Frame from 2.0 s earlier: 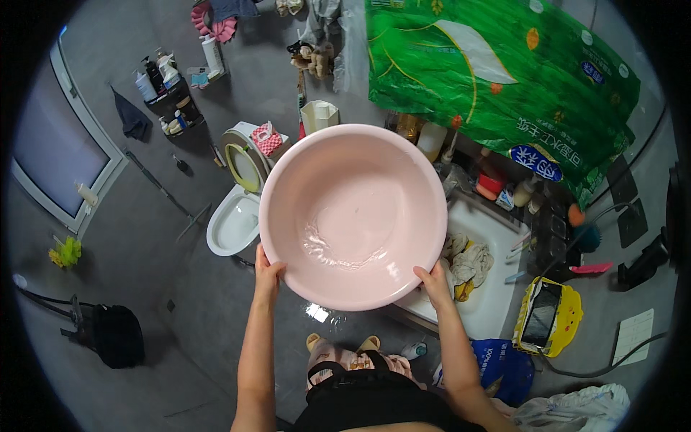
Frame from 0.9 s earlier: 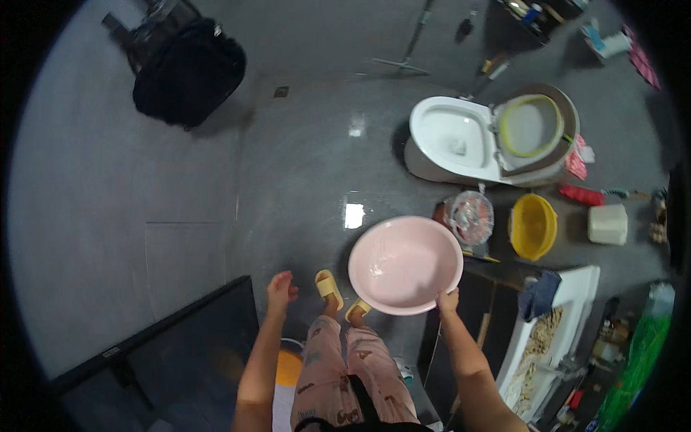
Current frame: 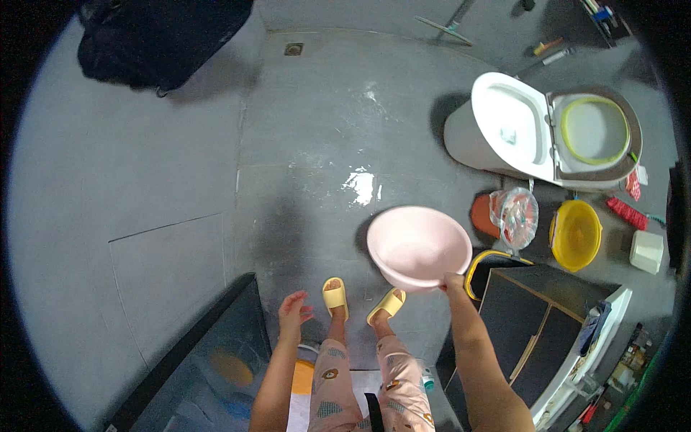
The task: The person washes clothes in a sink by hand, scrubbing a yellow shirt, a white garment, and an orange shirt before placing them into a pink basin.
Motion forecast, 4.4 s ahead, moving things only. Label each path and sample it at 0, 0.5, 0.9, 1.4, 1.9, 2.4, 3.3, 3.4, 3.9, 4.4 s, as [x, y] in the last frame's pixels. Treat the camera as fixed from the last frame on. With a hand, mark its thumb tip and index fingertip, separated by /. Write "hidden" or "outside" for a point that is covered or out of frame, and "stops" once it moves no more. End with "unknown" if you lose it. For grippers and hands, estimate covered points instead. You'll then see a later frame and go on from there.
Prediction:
pink plastic basin: [419, 248] [420, 227] stops
white garment: [537, 414] [537, 414] [537, 414] [537, 414] [533, 403] [557, 384] [550, 375] [548, 376] [557, 385] [551, 395]
left hand: [299, 301]/[301, 295] [343, 303]/[346, 298] [432, 323]/[435, 318] [542, 380]/[544, 379] [549, 373]/[564, 366] [552, 372]/[563, 368] [550, 375]/[557, 369] [550, 373]/[555, 368] [560, 376]/[563, 373] [560, 372]/[563, 371]
right hand: [442, 270]/[445, 268] [419, 302]/[420, 297] [463, 344]/[461, 336] [528, 409]/[532, 403] [520, 411]/[527, 410] [552, 389]/[548, 393] [544, 374]/[546, 374] [544, 376]/[547, 375] [543, 395]/[546, 394] [531, 417]/[532, 417]

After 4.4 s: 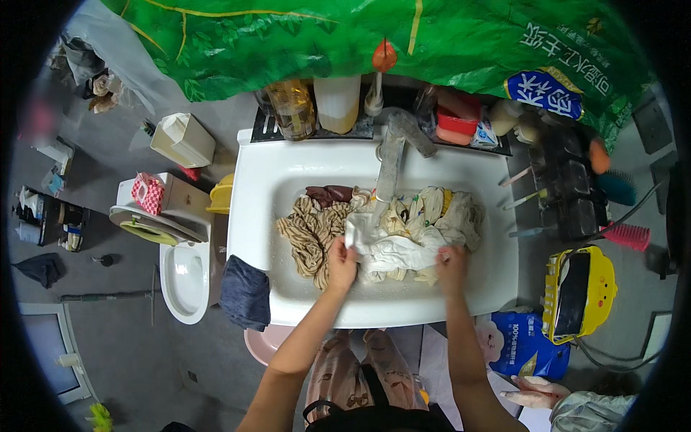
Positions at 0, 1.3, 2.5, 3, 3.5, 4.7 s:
white garment: [393, 251] [388, 245] [406, 224] [384, 240] [390, 239] [383, 239]
left hand: [354, 248]/[354, 243] [350, 244]/[338, 229] [295, 176]/[305, 182] [337, 231]/[332, 226] [346, 246]/[346, 248] [344, 227]/[344, 229]
right hand: [443, 255]/[444, 251] [417, 249]/[423, 243] [516, 200]/[511, 188] [424, 244]/[426, 242] [427, 245]/[429, 245] [404, 230]/[395, 228]

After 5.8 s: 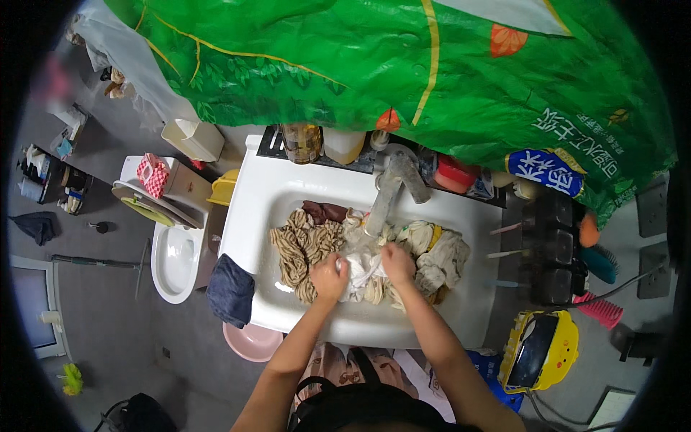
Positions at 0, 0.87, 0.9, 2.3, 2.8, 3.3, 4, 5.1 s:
white garment: [363, 270] [355, 289] [355, 290] [376, 279] [376, 279] [376, 279] [361, 275] [361, 276]
left hand: [347, 264]/[340, 262] [359, 281]/[358, 268] [358, 280]/[357, 268] [353, 241]/[360, 244] [355, 240]/[362, 243] [354, 240]/[361, 243] [365, 286]/[364, 263] [360, 249]/[354, 246]
right hand: [381, 253]/[382, 255] [364, 279]/[376, 265] [364, 277]/[376, 263] [422, 179]/[414, 186] [422, 183]/[413, 190] [422, 180]/[414, 189] [378, 252]/[379, 244] [371, 254]/[375, 255]

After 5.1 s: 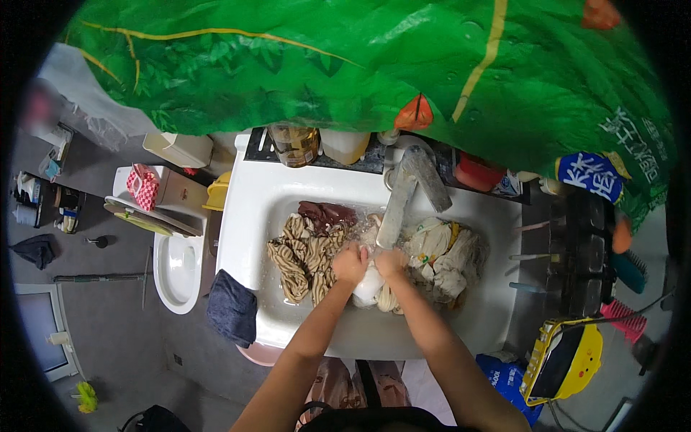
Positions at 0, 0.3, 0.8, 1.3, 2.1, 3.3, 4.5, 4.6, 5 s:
white garment: [367, 281] [379, 272] [378, 283] [383, 264] [357, 252] [363, 256] [364, 275] [367, 282] [369, 308]
left hand: [364, 252]/[357, 250] [353, 287]/[343, 278] [363, 273]/[344, 262] [309, 259]/[308, 252] [342, 255]/[356, 245] [364, 242]/[375, 241] [373, 259]/[378, 261] [376, 262]/[382, 266] [390, 297]/[394, 299]
right hand: [377, 255]/[381, 255] [426, 260]/[421, 251] [395, 289]/[403, 279] [451, 258]/[455, 255] [358, 267]/[380, 243] [378, 281]/[391, 256] [380, 276]/[369, 289] [397, 254]/[375, 270] [370, 275]/[369, 262]

